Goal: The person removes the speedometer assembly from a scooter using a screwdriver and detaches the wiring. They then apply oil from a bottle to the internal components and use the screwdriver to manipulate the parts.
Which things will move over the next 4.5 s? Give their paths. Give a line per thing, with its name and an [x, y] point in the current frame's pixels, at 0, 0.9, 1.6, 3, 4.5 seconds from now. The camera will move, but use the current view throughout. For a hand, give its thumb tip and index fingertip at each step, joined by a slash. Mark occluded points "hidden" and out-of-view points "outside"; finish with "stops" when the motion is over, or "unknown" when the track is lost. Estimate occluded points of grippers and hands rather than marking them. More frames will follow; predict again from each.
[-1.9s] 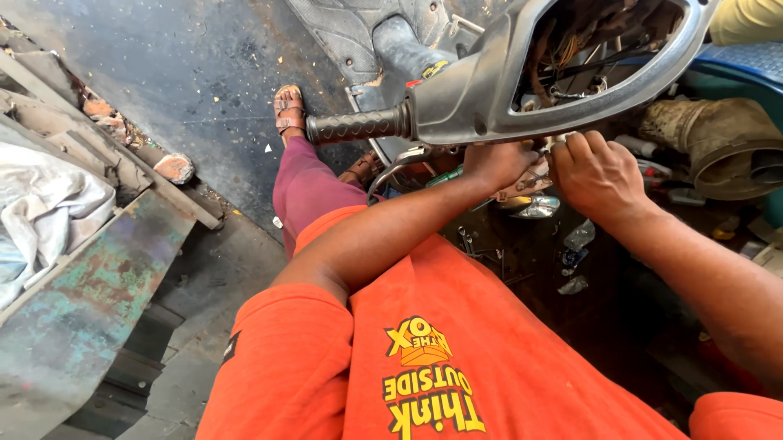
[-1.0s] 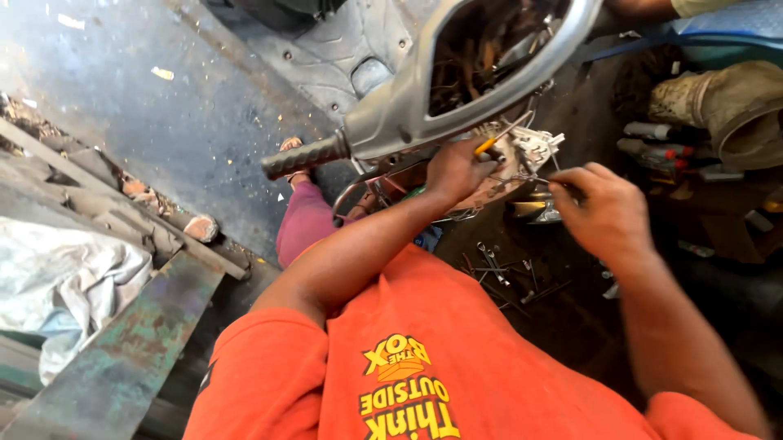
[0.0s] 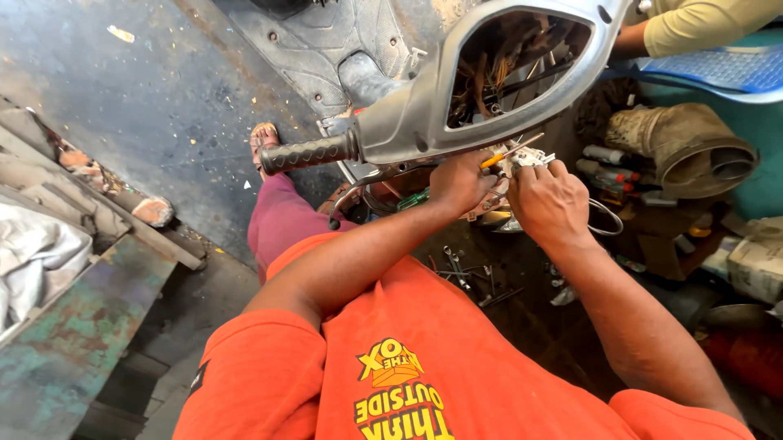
screwdriver with green handle and yellow sleeve: [491, 161] [482, 166] [515, 207] [608, 260] [467, 177]
off-white speedometer assembly: [503, 175] [502, 183] [519, 183] [581, 201] [507, 186]
thin metal speedometer cable: [612, 222] [587, 219] [599, 292] [626, 298] [579, 210]
left hand: [499, 179]/[496, 158] [494, 185]/[490, 162] [551, 224]/[515, 226] [632, 273]/[602, 276] [475, 191]/[467, 193]
right hand: [515, 180]/[529, 186] [597, 197]/[605, 195] [684, 303]/[677, 301] [682, 302]/[679, 297] [561, 222]/[571, 218]

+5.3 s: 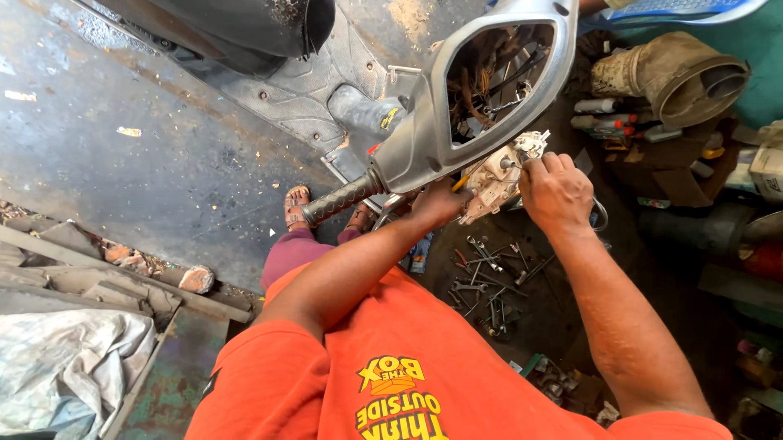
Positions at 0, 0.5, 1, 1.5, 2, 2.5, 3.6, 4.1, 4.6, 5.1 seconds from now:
screwdriver with green handle and yellow sleeve: [460, 185] [463, 184] [464, 186] [464, 187] [466, 188] [468, 186] [464, 191] [463, 192] [453, 193] [444, 194]
off-white speedometer assembly: [499, 175] [501, 179] [501, 182] [502, 184] [504, 183] [509, 184] [502, 190] [502, 191] [499, 195] [494, 194]
thin metal speedometer cable: [601, 214] [595, 212] [558, 231] [611, 179] [610, 161] [614, 171] [587, 134] [591, 132] [599, 184] [515, 179]
left hand: [475, 193]/[459, 200] [478, 193]/[461, 170] [476, 194]/[462, 175] [479, 197]/[466, 178] [481, 196]/[466, 203] [489, 197]/[472, 199] [486, 200]/[474, 185] [485, 200]/[473, 180] [485, 205]/[471, 192] [469, 206]/[465, 185]
right hand: [524, 173]/[529, 171] [527, 169]/[538, 172] [521, 173]/[528, 171] [523, 174]/[527, 171] [523, 171]/[522, 165] [532, 156]/[541, 160] [520, 169]/[522, 160] [531, 169]/[522, 164] [521, 158]/[542, 168] [513, 187]/[519, 187]

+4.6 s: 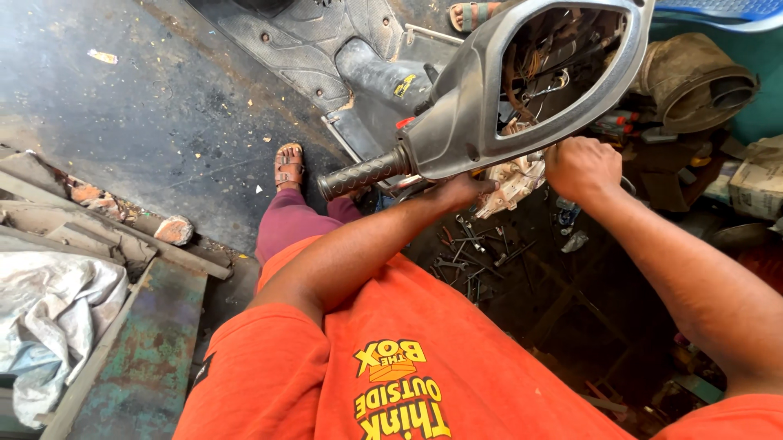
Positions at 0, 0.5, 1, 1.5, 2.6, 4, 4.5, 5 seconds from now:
screwdriver with green handle and yellow sleeve: [468, 171] [459, 171] [449, 170] [514, 235] hidden hidden hidden hidden
off-white speedometer assembly: [510, 178] [503, 178] [487, 170] [529, 155] stops
thin metal speedometer cable: [625, 185] [543, 167] [574, 156] [550, 240] hidden hidden hidden hidden
oil bottle with yellow cap and spout: hidden hidden hidden hidden [511, 280] [466, 231] [547, 248] [556, 239]
left hand: [498, 187]/[482, 172] [481, 187]/[478, 163] [469, 187]/[460, 158] [530, 249]/[539, 236] [412, 200]/[398, 196] unknown
right hand: [550, 146]/[569, 160] [540, 176]/[544, 176] [579, 173]/[577, 166] [572, 239]/[575, 233] [419, 235]/[415, 236] [412, 229]/[419, 236] [470, 255]/[476, 256] [539, 222]/[548, 210]

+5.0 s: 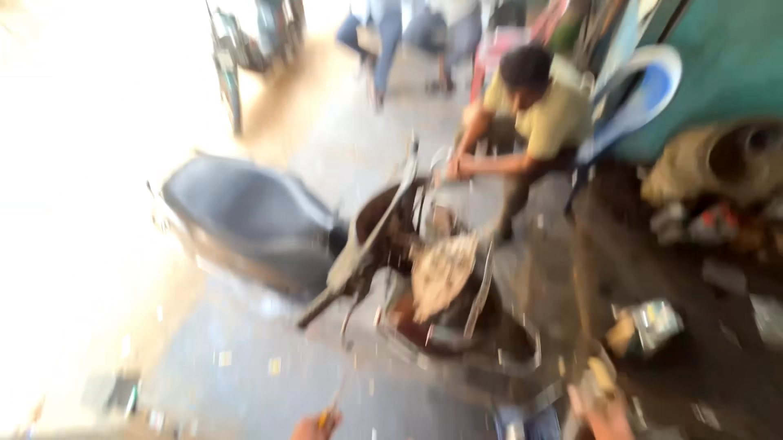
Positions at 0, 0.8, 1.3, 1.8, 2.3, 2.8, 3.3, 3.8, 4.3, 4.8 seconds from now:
screwdriver with green handle and yellow sleeve: hidden outside outside outside outside outside outside [241, 401] [291, 341] hidden
oil bottle with yellow cap and spout: [599, 389] [470, 338] [468, 337] [480, 344] [486, 351] [486, 358] [484, 349] [496, 346] [499, 369] [546, 330]
right hand: [574, 377]/[591, 352] [464, 347]/[468, 312] [461, 351]/[467, 309] [462, 349]/[471, 318] [471, 350]/[475, 330] [472, 351]/[468, 338] [482, 343]/[473, 329] [501, 338]/[495, 323] [508, 365]/[502, 341] [553, 333]/[535, 321]

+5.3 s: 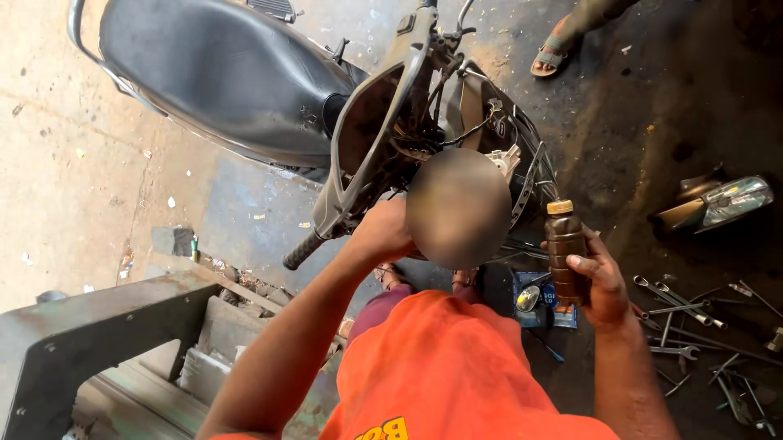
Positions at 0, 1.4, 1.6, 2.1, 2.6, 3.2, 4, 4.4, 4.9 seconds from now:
screwdriver with green handle and yellow sleeve: hidden [390, 206] [393, 201] [402, 193] [411, 202] [410, 202] [408, 200] [414, 203] [400, 191]
oil bottle with yellow cap and spout: [568, 253] [575, 246] [573, 247] [569, 248] [567, 248] [564, 252] [489, 200] [481, 200] [466, 198]
left hand: [417, 224]/[407, 230] [419, 203]/[410, 205] [424, 204]/[413, 203] [431, 196]/[427, 201] [440, 195]/[429, 203] [430, 196]/[428, 199] [423, 194]/[421, 199] [429, 192]/[427, 197] [418, 181]/[414, 189]
right hand: [575, 260]/[563, 221] [582, 251]/[571, 216] [582, 252]/[569, 217] [575, 254]/[567, 217] [573, 253]/[568, 216] [569, 257]/[563, 221] [491, 211]/[492, 166] [482, 210]/[489, 165] [465, 215]/[479, 174]

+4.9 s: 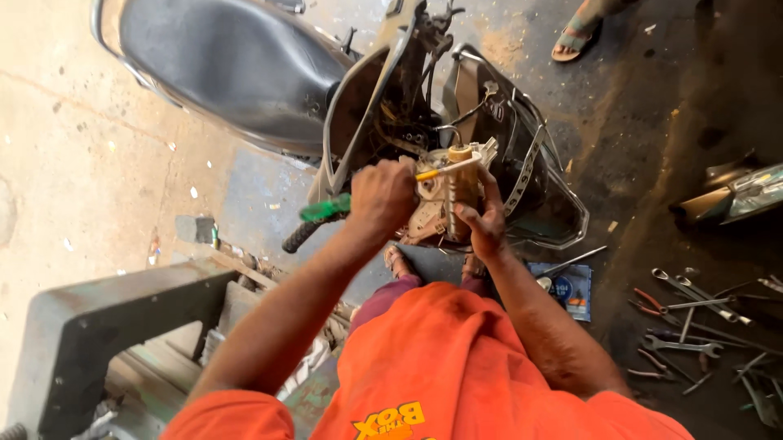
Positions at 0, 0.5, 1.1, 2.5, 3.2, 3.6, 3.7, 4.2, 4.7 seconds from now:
screwdriver with green handle and yellow sleeve: [391, 186] [391, 194] [400, 204] [403, 218] [383, 205] [393, 207] [391, 207] [392, 202] [392, 212]
oil bottle with yellow cap and spout: [462, 193] [468, 197] [467, 199] [456, 207] [457, 201] [456, 201] [455, 202] [458, 196] [454, 204]
left hand: [410, 176]/[406, 184] [407, 192]/[402, 192] [414, 195]/[411, 202] [411, 201]/[411, 201] [399, 196]/[393, 201] [407, 202]/[403, 203] stops

